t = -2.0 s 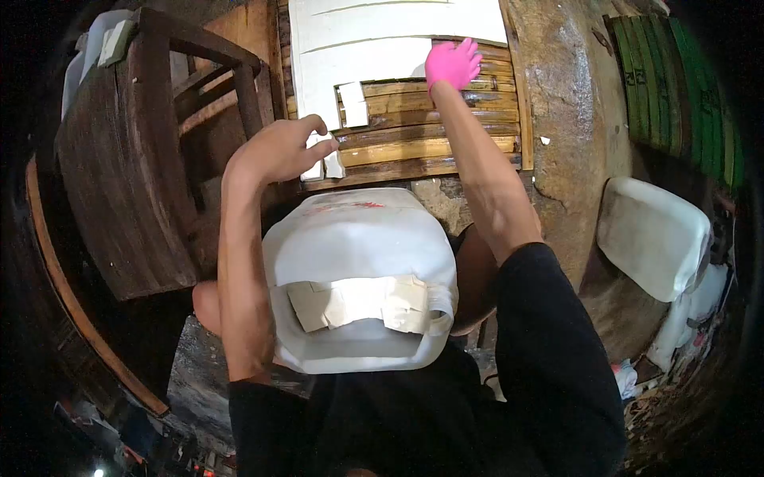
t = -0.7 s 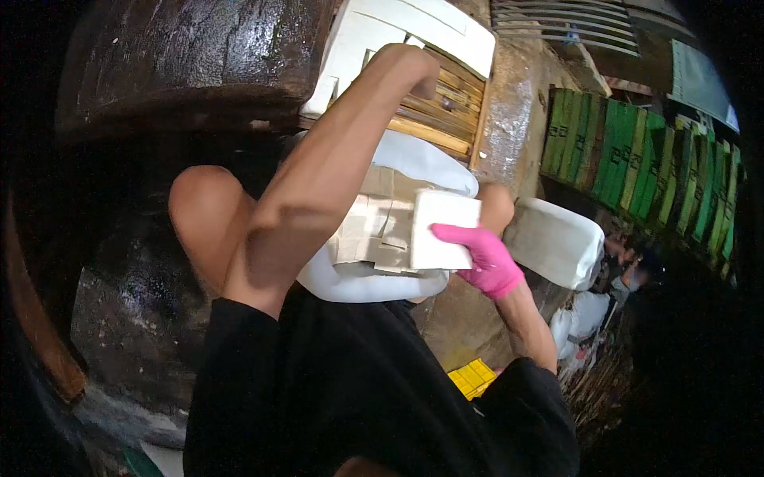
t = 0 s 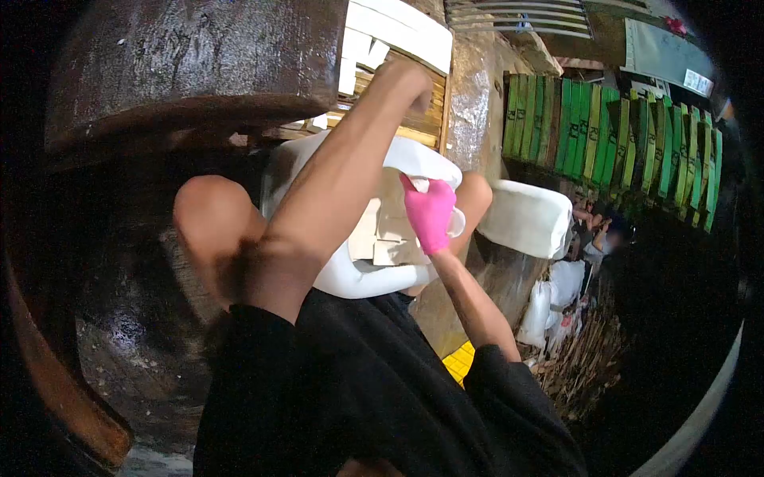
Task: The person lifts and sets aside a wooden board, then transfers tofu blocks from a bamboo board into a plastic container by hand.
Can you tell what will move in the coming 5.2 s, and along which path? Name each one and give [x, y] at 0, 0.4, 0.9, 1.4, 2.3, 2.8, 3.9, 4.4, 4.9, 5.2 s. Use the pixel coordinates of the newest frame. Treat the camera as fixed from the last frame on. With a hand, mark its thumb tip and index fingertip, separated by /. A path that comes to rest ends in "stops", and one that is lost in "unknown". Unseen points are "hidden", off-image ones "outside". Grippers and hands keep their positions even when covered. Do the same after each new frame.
stack of white tofu blocks: [370, 50] [370, 50] [370, 50] [370, 50] [370, 50] [370, 50] [361, 52] [499, 84] [368, 236] [338, 236]
left hand: [415, 114]/[401, 102] [416, 113]/[400, 104] [417, 112]/[396, 101] [410, 113]/[395, 100] [408, 103]/[389, 92] [377, 89]/[357, 79] [367, 82]/[346, 74] [378, 87]/[354, 74] [394, 97]/[373, 89] [401, 101]/[376, 90]
right hand: [403, 179]/[414, 174] [396, 171]/[401, 162] [418, 181]/[416, 174] [377, 233]/[385, 205] [409, 202]/[408, 197] [441, 61]/[427, 61] [389, 43]/[370, 31] [531, 98]/[506, 74] [362, 191]/[345, 203] [322, 206]/[315, 217]

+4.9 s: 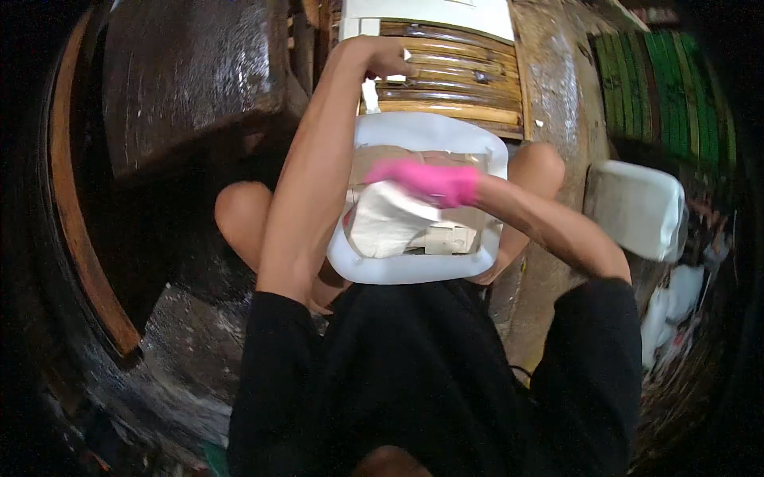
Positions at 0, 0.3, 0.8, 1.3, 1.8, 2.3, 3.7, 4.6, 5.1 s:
stack of white tofu blocks: [392, 221] [370, 222] [366, 220] [362, 224] [362, 224] [362, 224] [362, 224] [362, 224] hidden
stack of white tofu blocks: [376, 57] [376, 57] [376, 57] [376, 57] [376, 57] [376, 57] [367, 62] [489, 24] [421, 221]
left hand: [414, 73]/[398, 71] [421, 76]/[402, 71] [422, 74]/[404, 69] [420, 74]/[403, 70] [413, 65]/[394, 61] [358, 37]/[348, 45] [345, 63]/[340, 58] outside [408, 65]/[403, 47]
right hand: [376, 174]/[371, 188] [345, 192]/[351, 204] [366, 204]/[379, 189] [368, 200]/[379, 182] [380, 219]/[399, 209] [405, 52]/[421, 51] [385, 59]/[392, 53] [531, 19]/[492, 13] [441, 183]/[421, 190]

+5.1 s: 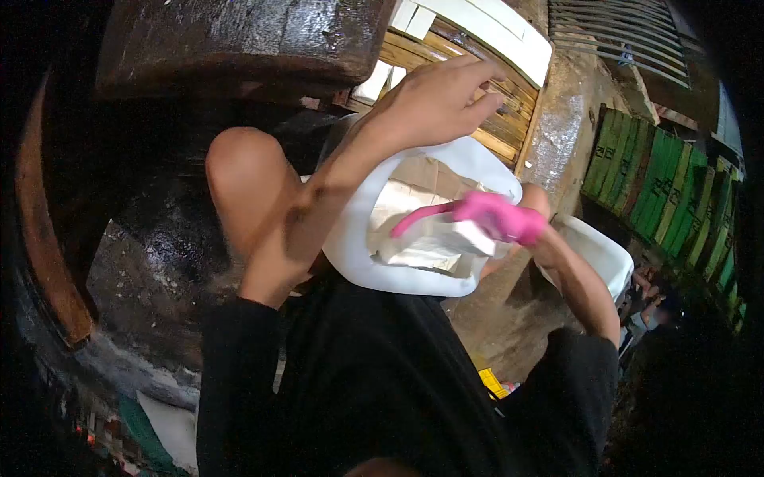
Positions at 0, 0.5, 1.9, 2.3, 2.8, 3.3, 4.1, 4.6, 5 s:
stack of white tofu blocks: [436, 242] [418, 212] hidden hidden hidden hidden hidden hidden hidden
stack of white tofu blocks: [380, 81] [380, 81] [380, 81] [388, 85] [392, 85] [387, 84] [388, 84] [391, 79] [460, 96]
left hand: [499, 100]/[495, 77] [495, 100]/[491, 79] [444, 11]/[427, 10] [378, 42]/[360, 43] [382, 32]/[367, 19] [401, 22]/[397, 20] [378, 68]/[362, 74] [367, 72]/[343, 78] [413, 76]/[390, 80]
right hand: [467, 214]/[440, 210] [388, 193]/[386, 197] [455, 32]/[465, 35] [402, 74]/[414, 86] [410, 81]/[428, 77] [421, 27]/[426, 34] [397, 59]/[389, 39] [390, 108]/[383, 70] [445, 114]/[453, 89]

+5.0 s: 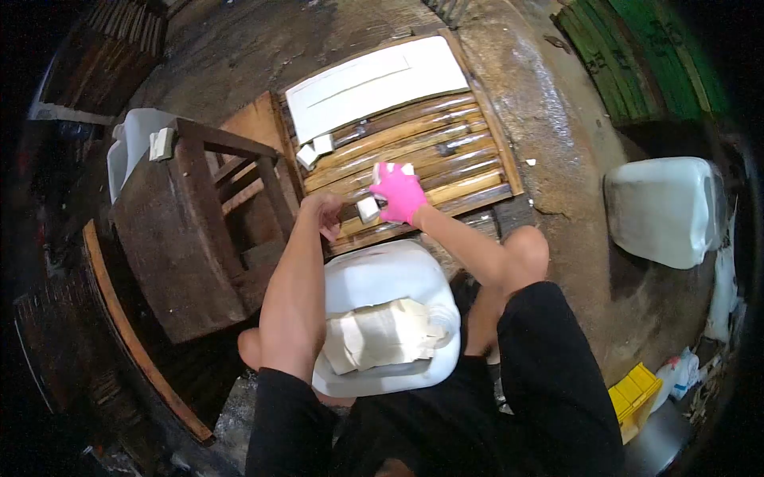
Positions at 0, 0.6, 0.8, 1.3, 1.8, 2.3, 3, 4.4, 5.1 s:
stack of white tofu blocks: [392, 185] [418, 184] [420, 185] [415, 183] [412, 184] [407, 184] [409, 185] [423, 172] [392, 355]
left hand: [339, 210]/[336, 219] [384, 203]/[372, 194] [388, 193]/[372, 179] [411, 212]/[391, 179] [404, 194]/[384, 182] [392, 204]/[381, 182] [387, 210]/[374, 188] [420, 199]/[396, 158] [322, 357]/[281, 263]
right hand: [385, 216]/[376, 190] [432, 198]/[427, 158] [433, 199]/[429, 158] [431, 198]/[437, 144] [427, 191]/[433, 148] unknown

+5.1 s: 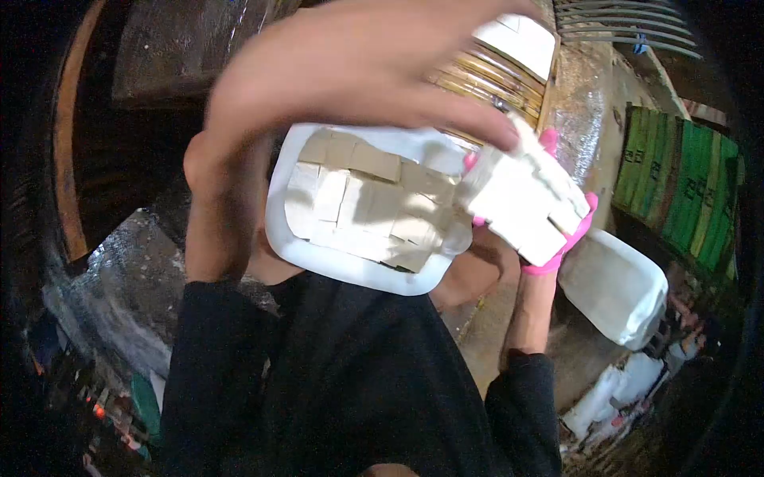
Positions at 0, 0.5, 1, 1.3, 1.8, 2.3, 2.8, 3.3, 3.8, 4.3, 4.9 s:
stack of white tofu blocks: [523, 200] [375, 208] [422, 234] [431, 232] [412, 232] [410, 230] stops
left hand: [491, 135]/[508, 20] [360, 57]/[379, 25] [358, 65]/[369, 35] [363, 65]/[373, 34] [363, 66]/[372, 37] [364, 65]/[371, 36] [366, 65]/[370, 38] [362, 65]/[367, 43] [372, 85]/[371, 65] [395, 121]/[375, 81] [406, 110]/[391, 78]
right hand: [596, 196]/[546, 145] [366, 162]/[345, 192] [446, 190]/[448, 201] [419, 204]/[436, 216] [383, 209]/[411, 208] [388, 188]/[417, 200] [406, 209]/[420, 193] [426, 190]/[423, 175] [410, 203]/[400, 188] [587, 117]/[570, 109] [548, 61]/[541, 58]

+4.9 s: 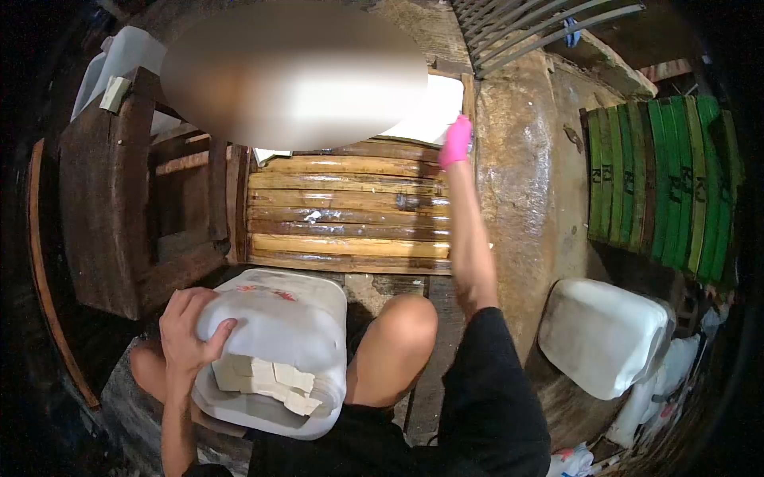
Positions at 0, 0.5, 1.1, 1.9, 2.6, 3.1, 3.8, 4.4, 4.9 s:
stack of white tofu blocks: [427, 125] [393, 122] [250, 448] [193, 389] [188, 396] hidden hidden hidden hidden
stack of white tofu blocks: [334, 118] [334, 118] [334, 118] [334, 118] [334, 118] [334, 118] [334, 118] [355, 117] [371, 134]
left hand: [231, 324]/[213, 297] [229, 323]/[208, 302] [173, 293]/[187, 269] [112, 322]/[128, 301] [124, 328]/[126, 309] [148, 314]/[155, 290] [280, 248]/[266, 233] [271, 243]/[257, 230] [264, 239]/[256, 234]
right hand: [458, 118]/[452, 115] [437, 103]/[407, 98] [495, 243]/[463, 202] [213, 368]/[217, 346] [258, 315]/[257, 304] [277, 338]/[280, 339] [370, 145]/[385, 147] [384, 100]/[371, 102] [410, 108]/[390, 107]

